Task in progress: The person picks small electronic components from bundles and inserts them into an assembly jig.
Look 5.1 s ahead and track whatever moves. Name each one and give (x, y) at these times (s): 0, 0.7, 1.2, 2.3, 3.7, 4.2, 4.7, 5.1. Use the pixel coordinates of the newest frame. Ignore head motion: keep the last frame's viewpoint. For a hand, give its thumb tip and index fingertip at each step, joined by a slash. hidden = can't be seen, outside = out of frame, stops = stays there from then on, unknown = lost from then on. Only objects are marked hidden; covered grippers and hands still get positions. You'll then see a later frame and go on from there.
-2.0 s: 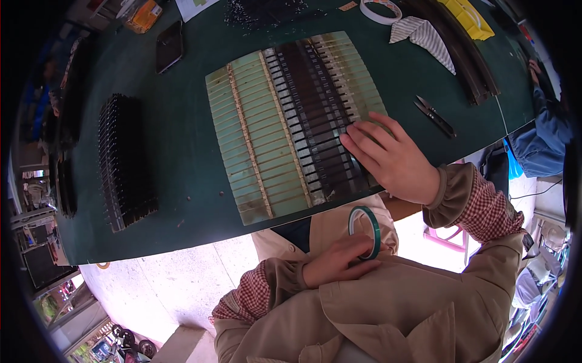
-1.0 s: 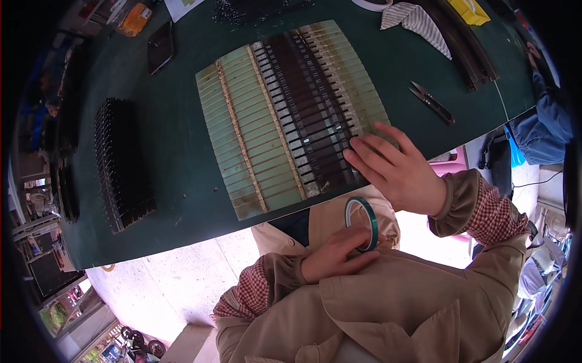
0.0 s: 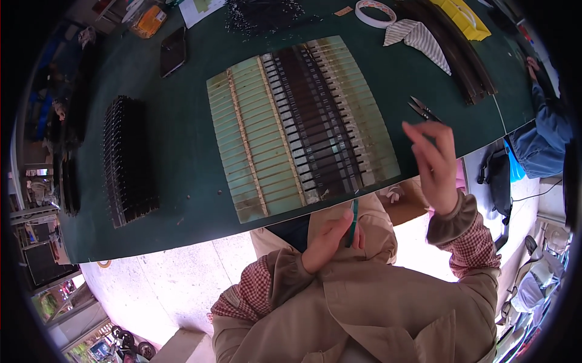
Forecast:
green tape roll: (353, 224) (365, 232) (343, 232) (237, 240) stops
black thread snips: (424, 111) (375, 190) (391, 176) hidden hidden hidden hidden (437, 123)
brown strip with taped components: (315, 120) (315, 120) (315, 120) (327, 113) (232, 121) (122, 159) stops
left hand: (352, 216)/(355, 242) (355, 211)/(361, 210) (335, 224)/(336, 225) (284, 245)/(273, 229) (218, 213)/(232, 217) (126, 224)/(137, 223) stops
right hand: (416, 157)/(408, 133) (391, 189)/(386, 171) (406, 173)/(401, 156) (342, 60)/(311, 44) (241, 18)/(238, 25) (117, 87)/(113, 90) (126, 92)/(120, 96) (129, 94)/(120, 95)

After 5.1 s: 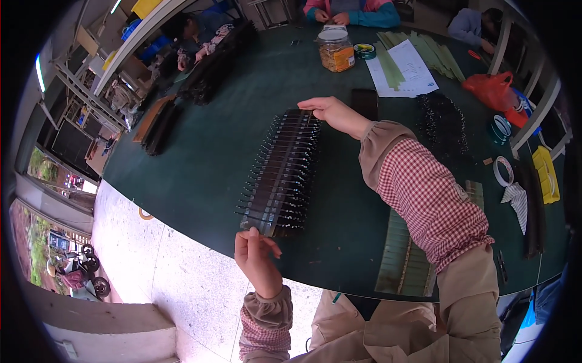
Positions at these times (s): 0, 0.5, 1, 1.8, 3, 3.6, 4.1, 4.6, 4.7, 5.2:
brown strip with grey stripe: hidden hidden (529, 207) (463, 237) (448, 237) stops
left hand: (250, 229)/(258, 237) (303, 247)/(309, 253) (358, 247)/(358, 251) (410, 228)/(409, 223) unknown
right hand: (311, 113)/(297, 105) (424, 140)/(415, 130) (534, 211)/(543, 201) (485, 226)/(482, 215) (443, 299)/(457, 267) (435, 305)/(451, 268) (475, 282)/(488, 253) (483, 184)/(486, 180) (458, 153)/(463, 153) (458, 145)/(458, 148)

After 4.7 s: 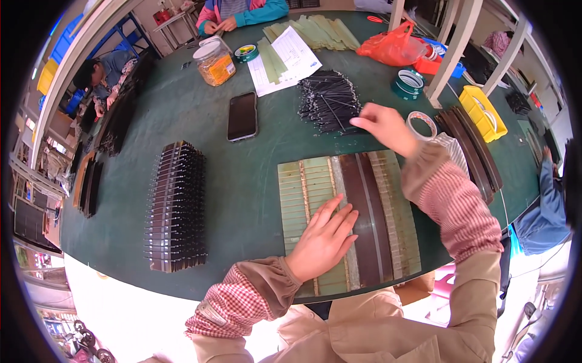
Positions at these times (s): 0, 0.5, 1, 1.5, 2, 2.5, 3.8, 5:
bundle of thin black components: hidden hidden (352, 124) (345, 135) (362, 102) (431, 157) (385, 221) (392, 264)
left hand: (352, 238)/(356, 213) (350, 240)/(354, 222) (351, 241)/(357, 222) (348, 240)/(352, 225) (348, 237)/(352, 224) (345, 233)/(349, 221) (352, 240)/(347, 239) (347, 298)/(354, 280)
right hand: (358, 125)/(366, 123) (357, 117)/(360, 120) (353, 136)/(352, 121) (350, 138)/(349, 131) (360, 107)/(357, 103) (433, 146)/(427, 141) (376, 242)/(371, 237) (392, 271)/(394, 259)

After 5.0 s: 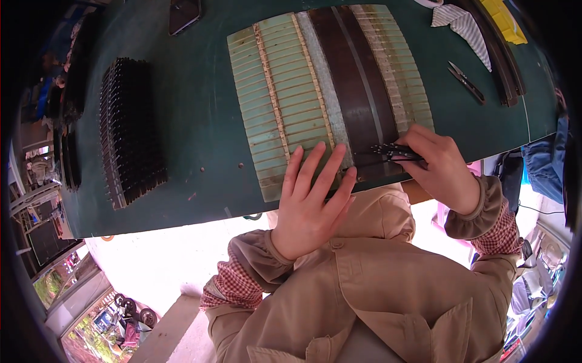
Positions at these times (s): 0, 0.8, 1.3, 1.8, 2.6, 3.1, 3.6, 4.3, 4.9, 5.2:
bundle of thin black components: (398, 152) (442, 102) (403, 140) (406, 134) (388, 141) (399, 124) (392, 127) (388, 131) (398, 117) (388, 120)
left hand: (342, 199)/(348, 173) (360, 185)/(366, 136) (350, 173)/(348, 151) (317, 179)/(318, 168) (364, 165)/(359, 149) (338, 160)/(342, 154) (322, 174)/(329, 164) (342, 184)/(345, 154) (326, 157)/(328, 146) (314, 165)/(318, 149)
right hand: (399, 163)/(401, 147) (425, 110)/(422, 103) (395, 154)/(396, 144) (398, 152)/(401, 142) (387, 159)/(386, 151) (390, 144)/(387, 134) (386, 144)/(386, 127) (389, 139)/(388, 123) (391, 139)/(386, 127) (384, 135)/(378, 122)

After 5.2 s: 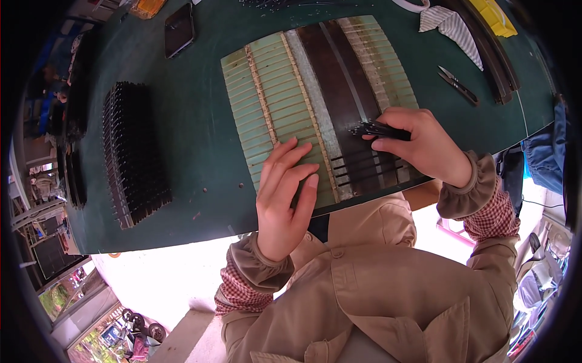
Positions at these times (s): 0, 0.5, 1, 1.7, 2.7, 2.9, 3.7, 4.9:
bundle of thin black components: (382, 131) (398, 119) (373, 132) (375, 128) (377, 113) (372, 122) (386, 105) (382, 106)
left hand: (311, 180)/(314, 165) (343, 180)/(339, 156) (345, 158)/(341, 152) (328, 176)/(332, 152) (308, 166)/(310, 145) (327, 169)/(327, 142) (308, 154)/(307, 142) (325, 145)/(323, 127)
right hand: (378, 146)/(372, 134) (392, 134)/(390, 125) (373, 157)/(377, 150) (373, 140)/(369, 125) (377, 128)/(375, 116) (372, 130)/(374, 117) (380, 120)/(378, 111) (374, 124)/(376, 118)

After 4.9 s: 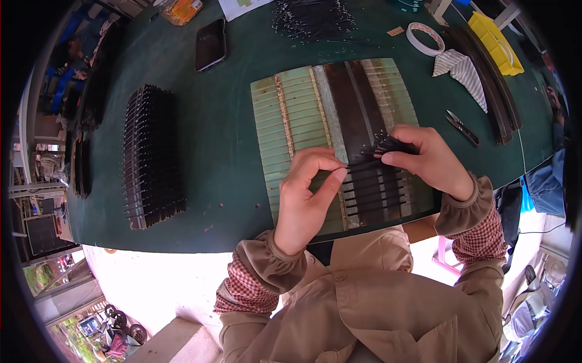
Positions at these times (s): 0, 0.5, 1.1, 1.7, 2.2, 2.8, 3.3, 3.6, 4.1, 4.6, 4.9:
bundle of thin black components: (393, 146) (383, 142) (395, 135) (384, 129) (388, 131) (395, 120) (377, 127) (410, 114) (390, 113) (381, 112) (379, 120)
left hand: (339, 177)/(340, 162) (330, 182)/(331, 161) (346, 173)/(343, 150) (319, 168)/(321, 159) (337, 180)/(342, 151) (318, 159)/(320, 149) (332, 167)/(339, 143) (329, 166)/(329, 139) (322, 149)/(324, 139) (317, 155)/(319, 141) (333, 163)/(340, 135)
right hand: (384, 162)/(386, 156) (382, 153)/(381, 140) (383, 150)/(385, 139) (379, 142)/(377, 132) (386, 136)/(387, 126) (385, 135)/(383, 128) (374, 135)/(374, 120) (402, 124)/(402, 115) (381, 129)/(380, 123) (375, 126)/(374, 117) (375, 130)/(371, 117)

